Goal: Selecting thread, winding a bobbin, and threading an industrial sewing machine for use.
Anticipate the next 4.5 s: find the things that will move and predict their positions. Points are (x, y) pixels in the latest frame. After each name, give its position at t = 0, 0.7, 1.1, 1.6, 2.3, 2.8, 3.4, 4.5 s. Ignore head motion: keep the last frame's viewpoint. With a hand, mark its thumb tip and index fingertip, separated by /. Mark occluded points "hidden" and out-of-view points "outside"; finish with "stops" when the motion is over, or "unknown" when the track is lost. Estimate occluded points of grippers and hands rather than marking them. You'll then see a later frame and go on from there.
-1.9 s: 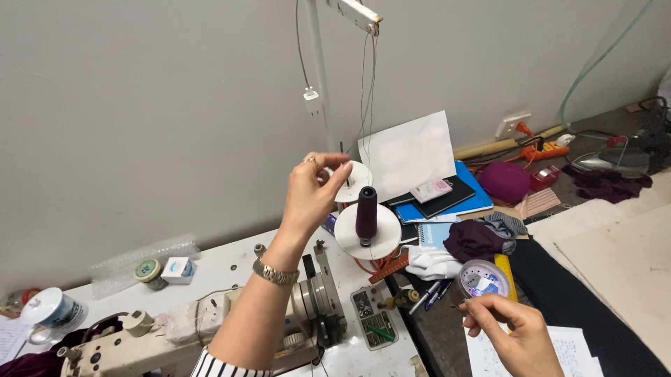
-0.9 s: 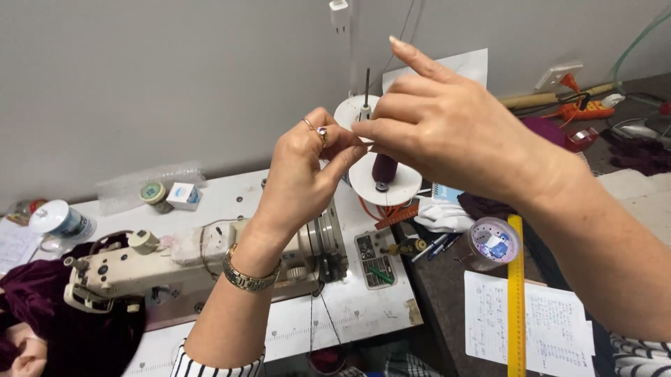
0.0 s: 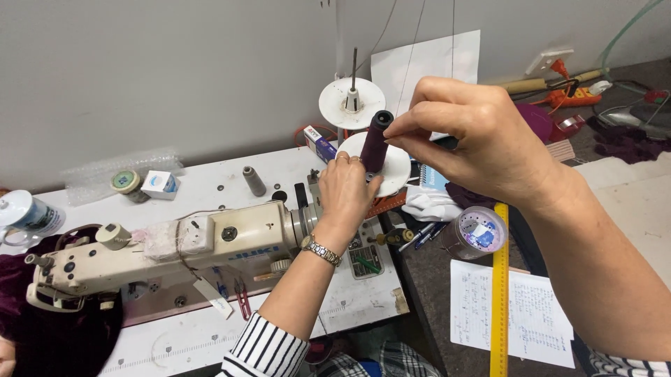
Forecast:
dark purple thread strand: (385, 139) (262, 188) (115, 291) (61, 310) (90, 273) (65, 263) hidden (89, 286)
small metal bobbin with purple thread: hidden (280, 303) outside outside outside hidden hidden hidden
left hand: (379, 179)/(357, 169) (269, 306)/(281, 294) outside outside outside outside (157, 345)/(160, 351) (102, 296)/(109, 283)
right hand: (388, 138)/(389, 131) (265, 179)/(269, 180) (118, 285)/(122, 285) (65, 312)/(70, 311) (96, 273)/(97, 272) (71, 261)/(73, 261) (72, 277)/(78, 274) (78, 286)/(83, 287)

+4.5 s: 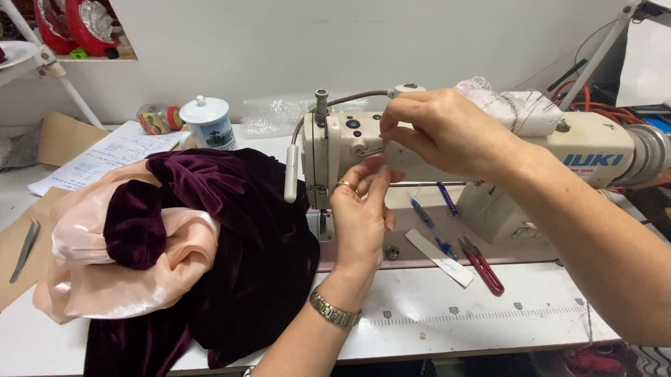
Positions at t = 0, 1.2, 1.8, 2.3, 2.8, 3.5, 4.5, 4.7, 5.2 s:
dark purple thread strand: (382, 145) (423, 204) (369, 229) (377, 163) (372, 153) (368, 163) (373, 235) (373, 241) (383, 199)
left hand: (387, 168)/(385, 160) (362, 212)/(365, 213) (375, 242)/(376, 244) (373, 208)/(375, 211) (360, 182)/(369, 170) (360, 167)/(375, 167) (331, 229)/(351, 233) (336, 240)/(365, 240) (355, 260)/(404, 280)
right hand: (387, 131)/(390, 134) (497, 200)/(493, 193) (385, 254)/(369, 236) (383, 162)/(383, 167) (373, 143)/(377, 147) (369, 157)/(375, 161) (401, 303)/(394, 300) (392, 359)/(385, 345) (394, 307)/(376, 287)

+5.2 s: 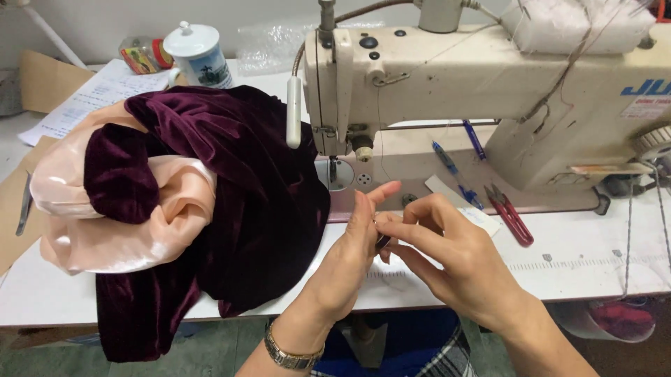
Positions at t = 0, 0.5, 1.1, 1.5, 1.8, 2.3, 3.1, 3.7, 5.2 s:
small metal bobbin with purple thread: (382, 239) (425, 222) (417, 224) (414, 226) (414, 227) (430, 240) (436, 241) (473, 223) (419, 233)
metal bobbin case: (409, 200) (409, 200) (409, 200) (409, 200) (409, 200) (409, 200) (409, 200) hidden (418, 231)
left hand: (356, 192)/(412, 215) (369, 207)/(386, 193) (423, 233)/(419, 216) (417, 234)/(416, 222) (419, 235)/(418, 224) (432, 245)/(436, 233) (433, 242)/(451, 226) (421, 204)/(418, 193) (420, 236)/(426, 220)
right hand: (399, 242)/(380, 222) (434, 218)/(423, 218) (436, 224)/(424, 226) (461, 254)/(452, 258) (579, 260)/(569, 263) (445, 251)/(433, 226) (434, 250)/(429, 246) (470, 232)/(476, 232) (438, 229)/(437, 231)

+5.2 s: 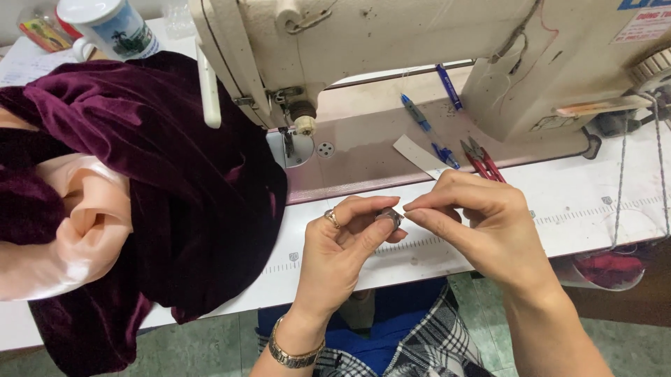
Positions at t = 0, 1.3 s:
left hand: (391, 223)/(396, 203) (392, 244)/(380, 200)
right hand: (410, 213)/(409, 215) (398, 191)/(419, 203)

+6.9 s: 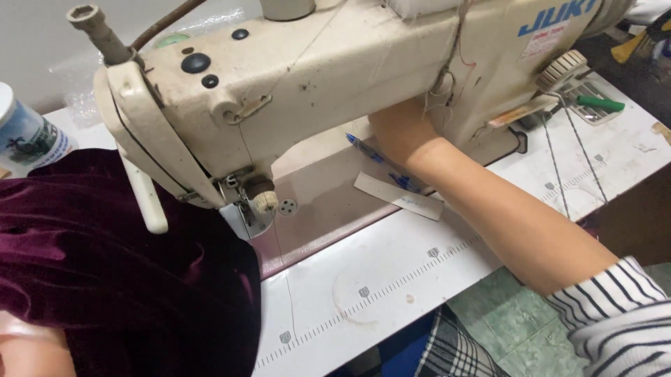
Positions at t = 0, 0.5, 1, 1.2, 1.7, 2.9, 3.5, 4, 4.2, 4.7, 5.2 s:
dark purple thread strand: (262, 194) hidden hidden hidden hidden hidden hidden hidden hidden hidden (313, 160)
light blue pen: (377, 160) (397, 133) (411, 162) stops
dark blue pen: hidden (402, 134) (420, 153) stops
white paper strip: (398, 196) (379, 185) (388, 207) stops
burgundy velvet and peach satin garment: (115, 278) (115, 278) (115, 278) (115, 278) (115, 278) (115, 278) (115, 278) (115, 278) (115, 278) (37, 316) outside
right hand: (392, 132)/(390, 131) (407, 170)/(397, 140) outside (666, 222)/(645, 222) (574, 206)/(595, 183) (571, 206)/(579, 182) outside (377, 268)/(382, 274) (310, 233)/(323, 239) (307, 234)/(288, 221) (339, 250)/(324, 237)

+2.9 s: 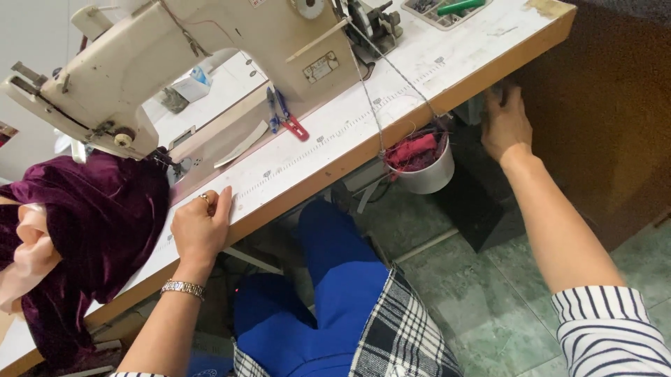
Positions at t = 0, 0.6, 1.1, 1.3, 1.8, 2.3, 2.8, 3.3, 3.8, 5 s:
dark purple thread strand: hidden hidden hidden hidden hidden (232, 123) (232, 121) (228, 105) (216, 69) (184, 56)
burgundy velvet and peach satin garment: (79, 241) (79, 241) (79, 241) (79, 241) (71, 214) (44, 222) (38, 219) stops
left hand: (222, 190)/(223, 218) (234, 186)/(227, 209) (167, 253)/(143, 276) (85, 232)/(73, 254) (146, 203)/(141, 185) (113, 194)/(111, 176) (101, 97)/(94, 110) (81, 78)/(83, 100) (81, 89)/(90, 102) (60, 79)/(84, 96)
right hand: (484, 115)/(482, 86) (371, 119)/(378, 98) (185, 157)/(198, 166) (171, 150)/(185, 156) (144, 141)/(170, 149) (172, 152)/(172, 149) (171, 123)/(165, 118) (206, 137)/(198, 139) (204, 146)/(192, 151) (117, 110)/(127, 121)

